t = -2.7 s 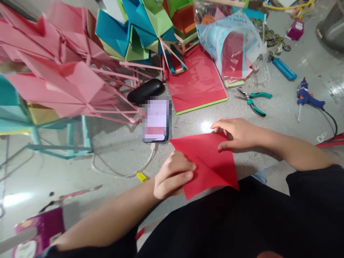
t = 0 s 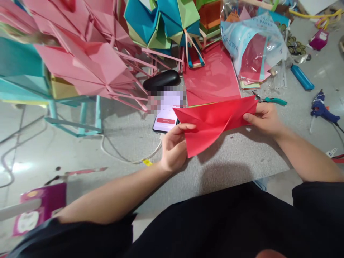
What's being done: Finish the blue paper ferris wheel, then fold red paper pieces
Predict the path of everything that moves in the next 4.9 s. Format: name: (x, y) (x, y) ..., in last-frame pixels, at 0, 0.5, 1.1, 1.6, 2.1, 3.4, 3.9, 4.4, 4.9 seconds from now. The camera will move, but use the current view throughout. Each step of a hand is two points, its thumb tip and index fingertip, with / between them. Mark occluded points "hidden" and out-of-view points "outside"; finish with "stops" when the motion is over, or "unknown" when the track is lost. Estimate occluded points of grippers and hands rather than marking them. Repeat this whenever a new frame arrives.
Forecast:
red square paper sheet: (215, 123) (217, 121) (233, 137) (223, 162) (224, 155) (237, 147) stops
left hand: (191, 140)/(192, 128) (192, 130)/(193, 137) (201, 143)/(202, 124) (234, 140)/(226, 141) (222, 132)/(222, 137) (219, 136)/(221, 125) (219, 135)/(222, 124) (221, 140)/(222, 126) (219, 135)/(216, 123)
right hand: (241, 116)/(241, 121) (238, 115)/(244, 119) (240, 118)/(243, 97) (228, 138)/(223, 111) (220, 136)/(229, 140) (227, 129)/(229, 129) (226, 132)/(230, 129) (226, 135)/(229, 129) (226, 123)/(236, 129)

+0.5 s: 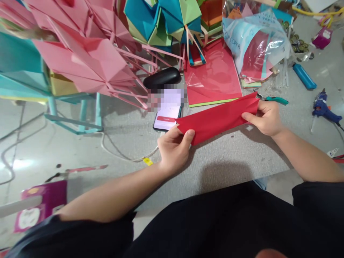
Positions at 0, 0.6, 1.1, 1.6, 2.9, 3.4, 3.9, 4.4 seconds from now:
red square paper sheet: (218, 120) (234, 136) (224, 161) (224, 154) (238, 146) stops
left hand: (193, 128)/(193, 136) (202, 142)/(203, 123) (235, 139)/(227, 140) (223, 131)/(223, 136) (220, 135)/(222, 124) (220, 133)/(223, 123) (222, 139)/(223, 124) (220, 133)/(217, 122)
right hand: (239, 114)/(245, 118) (241, 117)/(244, 96) (229, 137)/(224, 110) (221, 135)/(230, 139) (228, 128)/(230, 128) (227, 131)/(231, 128) (227, 134)/(230, 128) (227, 122)/(237, 128)

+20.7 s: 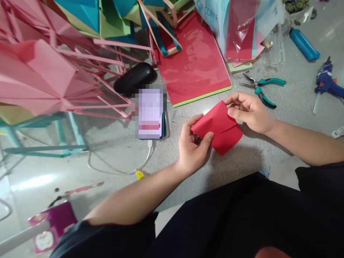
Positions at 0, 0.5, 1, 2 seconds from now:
left hand: (213, 132)/(201, 118) (216, 136)/(208, 122) (212, 129)/(198, 120) (208, 128)/(201, 124)
right hand: (222, 115)/(225, 108) (224, 112)/(226, 112) (222, 117)/(219, 104) (222, 121)/(222, 115)

